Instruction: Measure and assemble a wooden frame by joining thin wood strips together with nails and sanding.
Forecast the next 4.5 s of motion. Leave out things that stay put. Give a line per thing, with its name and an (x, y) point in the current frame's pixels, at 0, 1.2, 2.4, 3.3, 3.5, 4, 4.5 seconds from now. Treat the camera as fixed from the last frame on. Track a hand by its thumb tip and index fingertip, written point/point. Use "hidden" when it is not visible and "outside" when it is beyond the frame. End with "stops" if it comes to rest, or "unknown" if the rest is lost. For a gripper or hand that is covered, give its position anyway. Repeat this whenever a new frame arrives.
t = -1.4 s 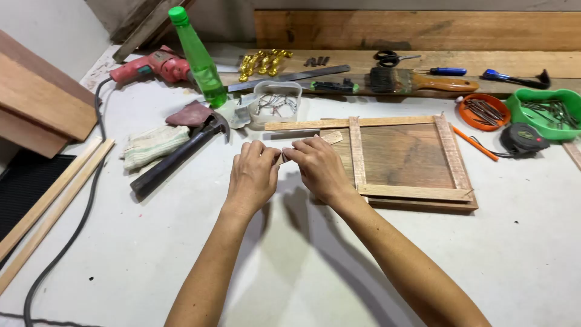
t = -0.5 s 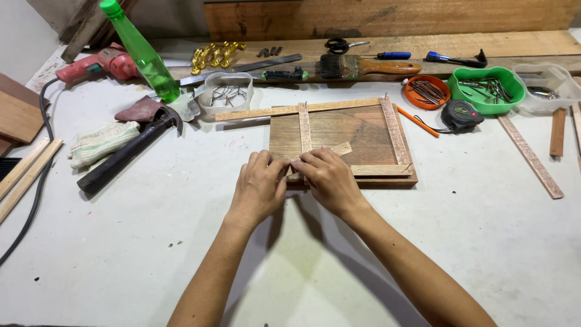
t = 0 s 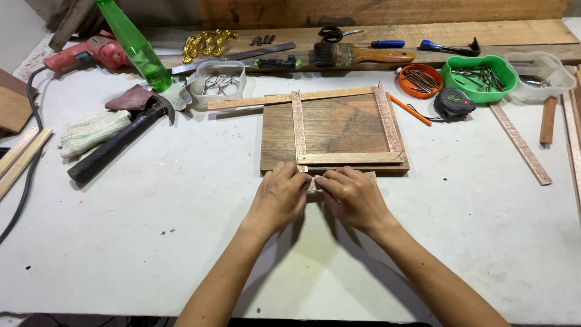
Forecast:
left hand: (304, 188)/(306, 182) (297, 171)/(296, 154) (300, 171)/(297, 162) (300, 172)/(299, 160) (299, 172)/(299, 161) (299, 172)/(300, 160) (291, 154)/(290, 146)
right hand: (325, 192)/(318, 179) (309, 171)/(305, 153) (306, 169)/(304, 157) (306, 168)/(307, 159) (304, 167)/(306, 158) (307, 170)/(306, 157) (303, 157)/(301, 141)

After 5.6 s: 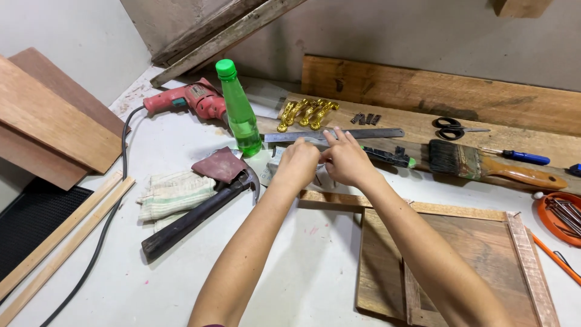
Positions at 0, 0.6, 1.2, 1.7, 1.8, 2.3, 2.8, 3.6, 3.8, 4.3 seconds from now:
small metal nail: hidden hidden hidden hidden hidden hidden hidden (385, 218) (418, 266) (443, 325)
left hand: (308, 162)/(311, 159) (304, 150)/(304, 147) (313, 149)/(314, 146) (318, 148)/(318, 147) (312, 151)/(313, 148) (313, 157)/(314, 155) (309, 153)/(314, 151) (381, 221)/(378, 218) (413, 268)/(409, 263) (434, 325)/(437, 319)
right hand: (330, 165)/(321, 163) (332, 159)/(319, 153) (336, 159)/(325, 154) (336, 158)/(326, 151) (335, 154)/(327, 151) (329, 171)/(326, 166) (330, 159)/(334, 159) (388, 220)/(393, 215) (422, 273)/(429, 264) outside/(451, 323)

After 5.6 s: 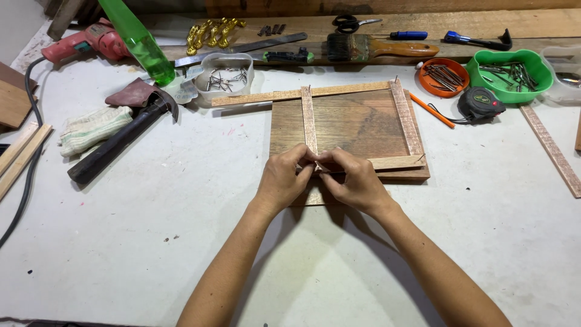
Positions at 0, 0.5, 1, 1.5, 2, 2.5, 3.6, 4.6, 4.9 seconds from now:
black-handled claw hammer: (125, 135) (125, 135) (125, 135) (121, 140) (135, 159) (224, 174) (251, 200) (249, 209) (250, 210)
small metal nail: (316, 162) (317, 161) (269, 147) (166, 136) (172, 131) (294, 157) (306, 172) stops
left hand: (311, 164)/(313, 161) (310, 165)/(312, 162) (268, 149)/(266, 145) (141, 124)/(139, 111) (140, 135)/(137, 110) (233, 154)/(229, 146) (283, 176)/(276, 161) (292, 180)/(281, 162) (292, 183)/(282, 162)
right hand: (323, 175)/(319, 159) (317, 170)/(319, 157) (275, 158)/(274, 148) (170, 139)/(164, 134) (176, 134)/(171, 128) (295, 157)/(294, 153) (311, 172)/(318, 161) (313, 171)/(322, 156) (313, 171)/(321, 157)

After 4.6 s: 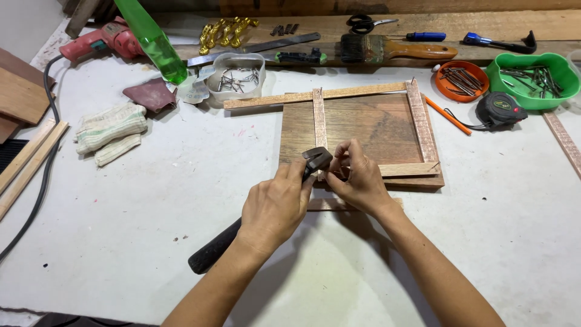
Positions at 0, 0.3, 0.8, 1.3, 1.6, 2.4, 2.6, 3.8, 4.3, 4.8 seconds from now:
wooden strip frame: (320, 125) (319, 126) (319, 126) (318, 125) (318, 126) (313, 119) (313, 118) (313, 120) (311, 118) (307, 122)
left hand: (310, 179)/(299, 160) (310, 182)/(300, 160) (307, 184)/(297, 161) (306, 184)/(297, 163) (305, 177)/(292, 158) (314, 171)/(301, 154) (308, 169)/(296, 153) (308, 176)/(299, 157) (305, 174)/(294, 155) (292, 180)/(284, 161)
right hand: (329, 170)/(339, 155) (329, 170)/(339, 156) (326, 171)/(336, 155) (328, 168)/(337, 151) (325, 181)/(323, 139) (326, 166)/(328, 163) (326, 166)/(327, 162) (326, 169)/(325, 165) (324, 167)/(322, 159) (317, 171)/(317, 144)

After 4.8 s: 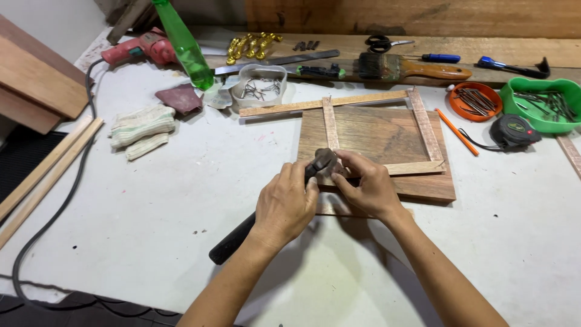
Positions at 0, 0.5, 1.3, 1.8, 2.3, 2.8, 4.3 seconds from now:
black-handled claw hammer: (275, 204) (237, 191) (155, 149) stops
left hand: (314, 182)/(306, 165) (267, 179)/(266, 157) (177, 129)/(172, 109) (180, 131)/(174, 112) (198, 131)/(197, 112) (298, 156)/(301, 137) (325, 152)/(326, 148)
right hand: (335, 178)/(336, 153) (286, 176)/(275, 145) (193, 138)/(177, 104) (193, 138)/(181, 112) (210, 139)/(200, 115) (317, 160)/(306, 140) (430, 145)/(437, 117)

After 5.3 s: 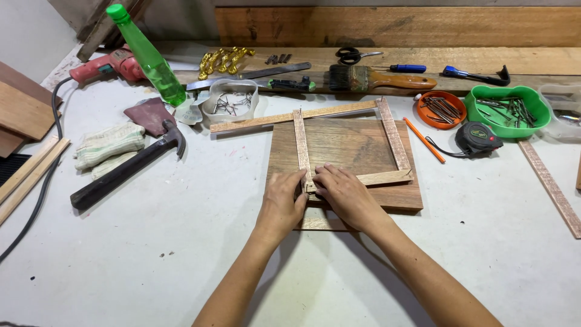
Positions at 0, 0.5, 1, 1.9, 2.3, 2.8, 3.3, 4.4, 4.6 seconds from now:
wooden strip frame: (302, 151) (304, 150) (305, 151) (306, 142) (304, 138) (305, 139) (305, 138) (304, 147) (304, 142)
left hand: (305, 196)/(304, 170) (308, 186)/(300, 167) (304, 160)/(298, 160) (316, 152)/(301, 152) (312, 149)/(301, 155) (313, 148)/(304, 151) (312, 147)/(301, 143) (311, 149)/(300, 150) (311, 144)/(301, 148)
right hand: (318, 192)/(318, 178) (319, 192)/(318, 171) (317, 193)/(318, 171) (318, 192)/(317, 168) (317, 192)/(317, 176) (317, 192)/(317, 178) (317, 190)/(317, 171) (381, 146)/(394, 141) (389, 141)/(394, 123)

